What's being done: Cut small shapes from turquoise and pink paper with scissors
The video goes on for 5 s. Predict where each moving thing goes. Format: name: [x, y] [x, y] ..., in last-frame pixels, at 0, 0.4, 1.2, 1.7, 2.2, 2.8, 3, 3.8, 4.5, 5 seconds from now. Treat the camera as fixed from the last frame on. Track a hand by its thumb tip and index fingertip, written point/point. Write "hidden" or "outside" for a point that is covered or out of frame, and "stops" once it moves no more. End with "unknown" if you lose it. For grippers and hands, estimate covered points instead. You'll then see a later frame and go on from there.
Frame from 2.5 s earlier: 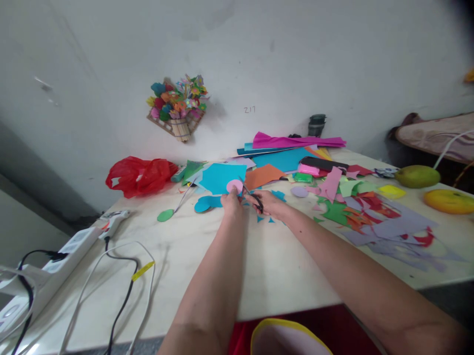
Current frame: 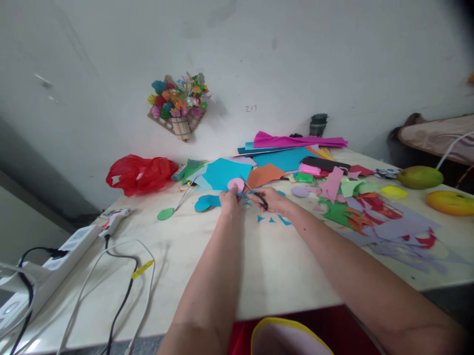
black-handled scissors: [257, 196] [258, 196] [258, 196] [262, 195] [262, 195] [262, 194] [262, 194] [264, 194] stops
turquoise paper sheet: [226, 174] [226, 173] [227, 171] [229, 170] [232, 169] [232, 169] [233, 169] [237, 169] [239, 170] [242, 170]
left hand: [237, 181]/[233, 187] [237, 183]/[234, 185] [237, 182]/[233, 184] [238, 183]/[234, 184] [240, 183]/[235, 186] [239, 183]/[235, 183] [240, 183]/[234, 184] [243, 183]/[237, 186] [243, 185]/[244, 185] [246, 187]/[243, 188]
right hand: [244, 198]/[254, 200] [246, 196]/[251, 200] [248, 194]/[254, 199] [251, 197]/[261, 200] [252, 196]/[261, 199] [252, 194]/[262, 198] [252, 195]/[262, 199] [252, 195]/[261, 198] [256, 197]/[266, 198] [256, 196]/[266, 198]

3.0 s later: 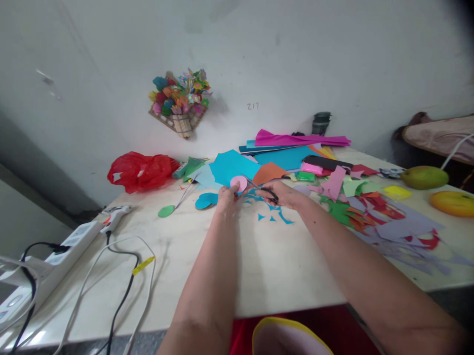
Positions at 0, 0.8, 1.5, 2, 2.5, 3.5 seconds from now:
turquoise paper sheet: [234, 167] [238, 167] [241, 168] [243, 168] [243, 168] [248, 169]
left hand: [241, 181]/[235, 182] [245, 182]/[238, 184] [244, 184]/[245, 183] [248, 185]/[244, 186] [248, 185]/[244, 187] [249, 189]/[249, 189]
right hand: [253, 193]/[263, 197] [253, 193]/[262, 196] [257, 196]/[268, 196] [257, 195]/[267, 196] [258, 193]/[270, 195] [267, 195]/[280, 197]

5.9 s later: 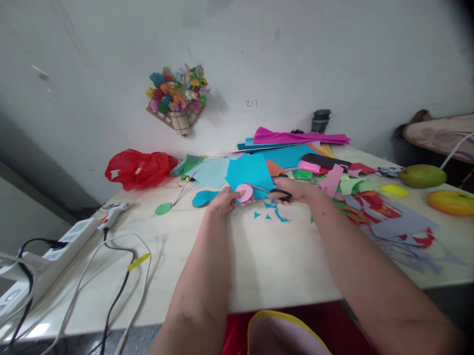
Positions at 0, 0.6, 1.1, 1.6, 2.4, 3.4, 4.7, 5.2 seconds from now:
black-handled scissors: hidden [282, 180] [274, 190] [287, 192] [287, 192] [287, 192] [274, 193] [278, 176]
pink paper circle: [244, 192] [236, 184] [238, 186] [243, 189] [251, 192] [249, 186] [235, 184] [233, 185]
turquoise paper sheet: [249, 172] [233, 166] [236, 167] [244, 169] [252, 168] [259, 163] [244, 168] [241, 169]
left hand: [248, 192]/[249, 192] [238, 182]/[233, 183] [240, 185]/[237, 185] [249, 187]/[244, 191] [258, 192]/[252, 194] [252, 181]/[250, 181] [236, 179]/[234, 176] [233, 179]/[231, 176]

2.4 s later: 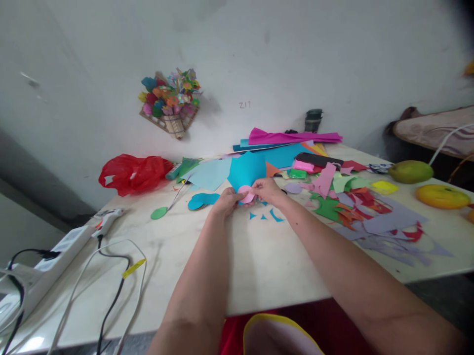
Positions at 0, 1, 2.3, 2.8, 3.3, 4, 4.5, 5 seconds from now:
black-handled scissors: [282, 192] [282, 192] [269, 193] [272, 177] [265, 190] [257, 192] stops
pink paper circle: [246, 193] [244, 188] [230, 186] [228, 186] [229, 185] [233, 186] stops
turquoise paper sheet: [247, 170] [253, 164] [239, 170] [236, 170] [238, 168] [244, 168] stops
left hand: [253, 193]/[247, 195] [247, 182]/[245, 182] [231, 181]/[229, 178] [228, 181]/[226, 178] [230, 181]/[227, 178] [236, 181]/[234, 180] stops
right hand: [249, 191]/[252, 193] [248, 184]/[251, 188] [273, 196]/[270, 191] [270, 180]/[267, 179] [259, 192]/[265, 198] [251, 192]/[258, 198] [244, 193]/[255, 196] [244, 193]/[254, 196]

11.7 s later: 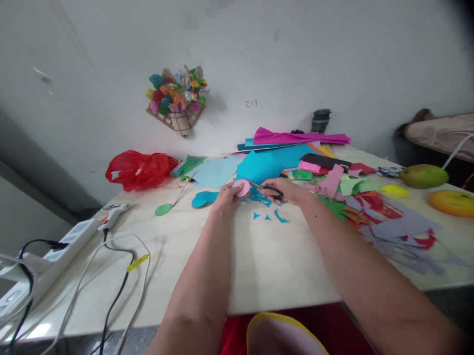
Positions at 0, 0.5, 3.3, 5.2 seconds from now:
left hand: [245, 184]/[243, 183] [247, 184]/[245, 183] [239, 183]/[237, 183] [255, 181]/[252, 183]
right hand: [257, 193]/[260, 192] [258, 194]/[265, 195] [273, 198]/[272, 198] unknown

